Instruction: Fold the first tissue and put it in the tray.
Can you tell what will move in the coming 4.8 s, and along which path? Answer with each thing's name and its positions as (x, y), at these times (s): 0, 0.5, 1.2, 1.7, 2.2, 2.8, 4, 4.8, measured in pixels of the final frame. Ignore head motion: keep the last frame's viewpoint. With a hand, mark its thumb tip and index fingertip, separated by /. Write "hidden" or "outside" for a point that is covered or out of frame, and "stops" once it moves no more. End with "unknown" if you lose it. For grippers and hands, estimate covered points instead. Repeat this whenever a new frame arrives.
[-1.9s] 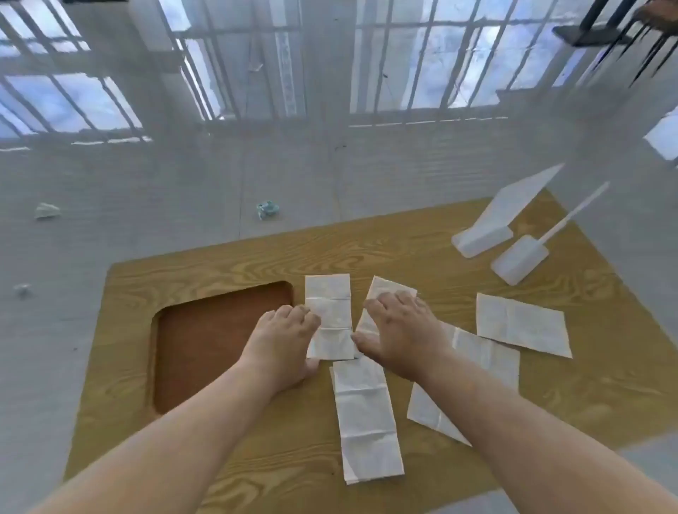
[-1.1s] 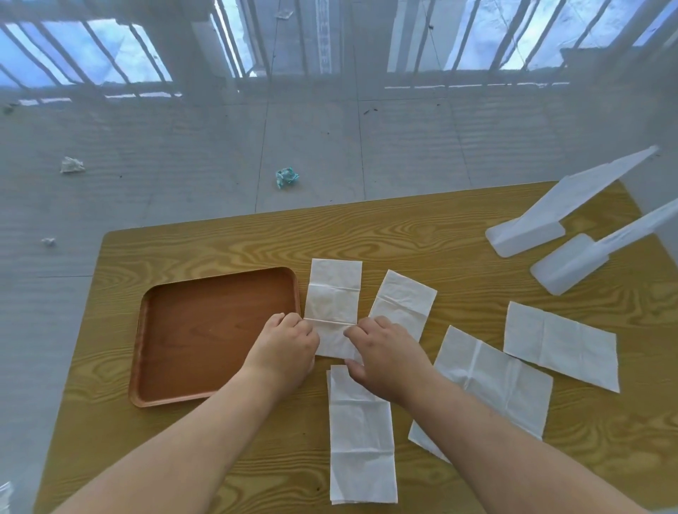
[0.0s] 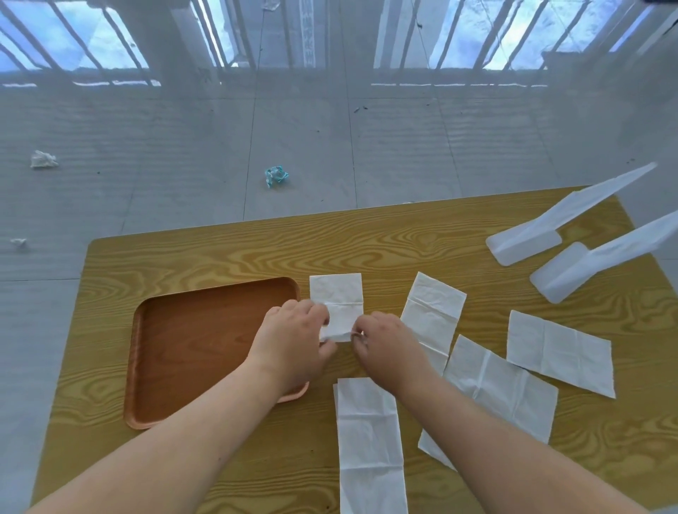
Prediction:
white paper tissue: (338, 307) (340, 302) (342, 303) (357, 319) (356, 303) (363, 308) (276, 322) (218, 343)
left hand: (335, 336)/(325, 323) (333, 342)/(326, 332) (342, 345)/(333, 333) (344, 340)/(337, 339) (353, 322)/(339, 287) (354, 314)/(344, 290) (252, 326)/(252, 325) (295, 427)/(298, 395)
right hand: (356, 333)/(357, 339) (360, 340)/(350, 330) (374, 331)/(373, 333) (369, 359)/(372, 336) (373, 337)/(358, 312) (378, 353)/(364, 318) (287, 325)/(278, 320) (327, 396)/(331, 402)

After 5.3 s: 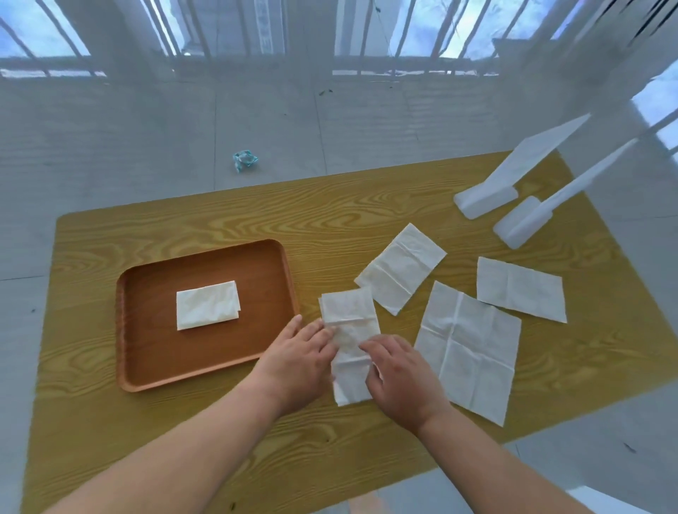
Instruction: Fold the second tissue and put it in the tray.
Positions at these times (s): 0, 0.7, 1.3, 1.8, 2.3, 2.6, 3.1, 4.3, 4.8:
white paper tissue: (351, 343) (346, 330) (349, 318) (345, 313) (346, 309) (343, 302) (345, 301) (209, 305) (207, 303)
left hand: (339, 373)/(338, 337) (343, 396)/(335, 372) (341, 335)/(334, 310) (333, 343)/(329, 344) (339, 317)/(329, 317) (341, 333)/(332, 307) (338, 315)/(330, 319) (182, 295)/(170, 317) (285, 323)/(278, 296)
right hand: (374, 368)/(362, 346) (364, 371)/(366, 371) (373, 334)/(375, 315) (359, 360)/(355, 343) (371, 321)/(370, 310) (369, 333)/(355, 311) (365, 328)/(360, 328) (223, 295)/(238, 305) (360, 304)/(370, 275)

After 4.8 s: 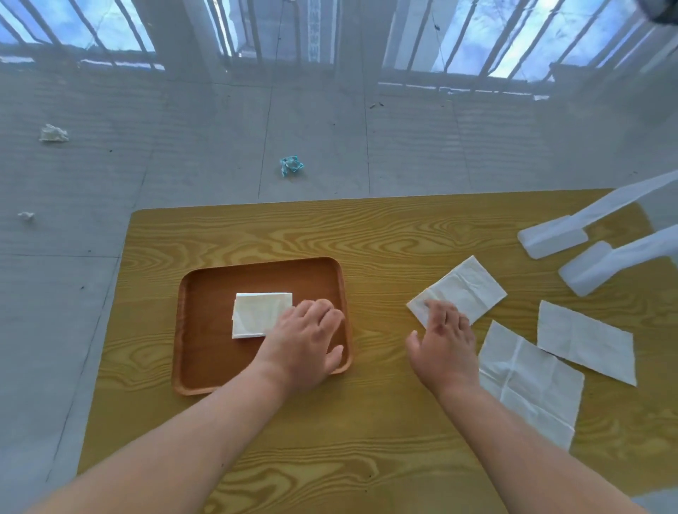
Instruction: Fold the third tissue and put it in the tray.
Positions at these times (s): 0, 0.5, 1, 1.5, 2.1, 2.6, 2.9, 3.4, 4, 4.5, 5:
white paper tissue: (459, 296) (407, 328) (408, 329) (398, 336) (398, 333) (399, 331) (400, 324) (393, 323) (406, 336) (417, 332) (335, 318)
left hand: (343, 349)/(337, 319) (384, 381)/(381, 364) (402, 377)/(392, 367) (396, 375)/(387, 371) (397, 378)/(389, 356) (409, 374)/(396, 353) (393, 333)/(381, 313) (399, 335)/(380, 299) (408, 352)/(402, 322) (410, 343)/(400, 343) (332, 322)/(326, 315)
right hand: (416, 337)/(429, 308) (423, 385)/(402, 365) (421, 383)/(420, 377) (421, 404)/(420, 376) (420, 382)/(410, 368) (434, 359)/(433, 364) (439, 335)/(443, 318) (425, 366)/(411, 338) (438, 388)/(422, 350) (439, 342)/(427, 364) (350, 318)/(339, 313)

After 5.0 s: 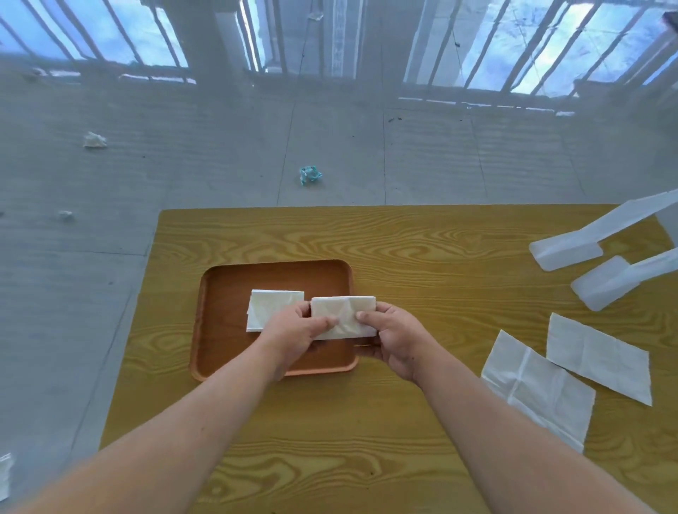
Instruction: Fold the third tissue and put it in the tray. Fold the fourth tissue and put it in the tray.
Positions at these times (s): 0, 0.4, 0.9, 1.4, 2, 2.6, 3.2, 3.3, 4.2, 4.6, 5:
white paper tissue: (343, 317) (274, 309) stops
white paper tissue: (537, 392) (537, 392) (537, 392) (494, 376) (427, 353) (432, 349) (423, 348) (420, 352) (434, 348) stops
left hand: (340, 319)/(334, 313) (256, 300)/(248, 312) (345, 359)/(348, 334) (430, 400)/(437, 373) (405, 351)/(393, 332) (416, 341)/(399, 327) (383, 336)/(381, 328) (388, 339)/(385, 334) (388, 332)/(402, 328) (393, 323)/(396, 323) (401, 346)/(398, 336)
right hand: (357, 317)/(347, 312) (294, 306)/(300, 315) (422, 357)/(436, 331) (471, 376)/(478, 352) (467, 375)/(470, 354) (472, 354)/(472, 350) (473, 356)/(464, 354) (461, 355)/(453, 363) (482, 348)/(469, 340) (498, 344)/(476, 336) (427, 375)/(434, 344)

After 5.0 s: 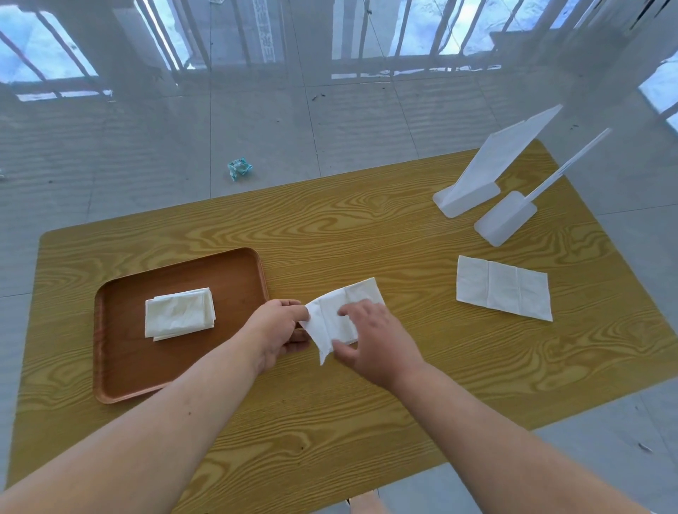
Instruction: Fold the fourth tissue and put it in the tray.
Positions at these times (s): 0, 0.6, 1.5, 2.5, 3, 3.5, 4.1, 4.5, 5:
white paper tissue: (339, 315) (353, 315) (358, 314) (345, 326) stops
left hand: (309, 319)/(307, 310) (303, 361)/(326, 316) (331, 332)/(337, 322) (328, 396)/(322, 366) (334, 382)/(330, 382) (344, 367)/(336, 369) (351, 374)/(346, 367) (329, 355)/(319, 362) (331, 352)/(322, 349)
right hand: (334, 342)/(341, 310) (363, 346)/(345, 334) (364, 340)/(362, 342) (368, 364)/(360, 349) (379, 398)/(363, 380) (378, 398)/(362, 379) (394, 383)/(381, 369) (368, 396)/(352, 365) (359, 387)/(358, 353)

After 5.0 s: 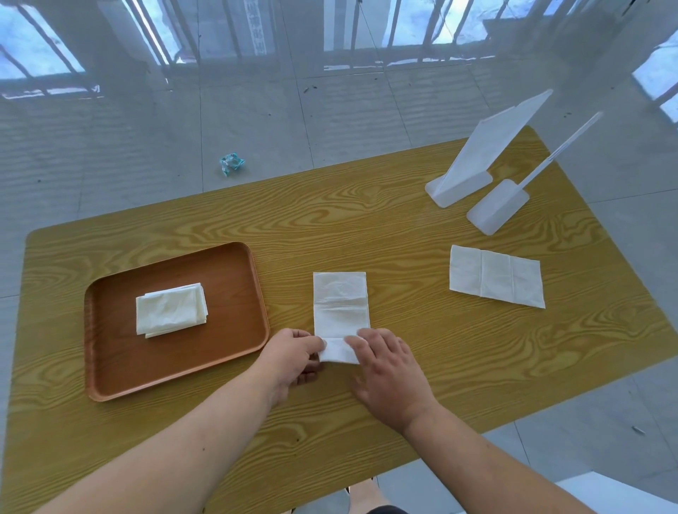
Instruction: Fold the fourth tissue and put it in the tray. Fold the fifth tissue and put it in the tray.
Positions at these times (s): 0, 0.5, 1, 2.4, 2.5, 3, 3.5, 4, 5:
white paper tissue: (341, 317) (340, 307) (335, 310) (341, 298) (335, 302) (189, 309) (171, 309) stops
white paper tissue: (497, 276) (497, 276) (497, 276) (497, 276) (497, 276) (497, 276) (497, 276) (497, 276) (335, 293)
left hand: (324, 344)/(315, 341) (323, 332)/(313, 333) (334, 349)/(328, 331) (318, 305)/(311, 309) (316, 317)/(307, 301) (160, 305)/(160, 310) (217, 346)/(211, 310) (334, 345)/(330, 292) (326, 351)/(325, 315)
right hand: (354, 378)/(351, 344) (358, 326)/(360, 322) (352, 349)/(347, 334) (348, 278)/(338, 303) (334, 287)/(326, 291) (196, 307)/(191, 309) (285, 296)/(299, 277) (404, 306)/(436, 266) (358, 318)/(347, 292)

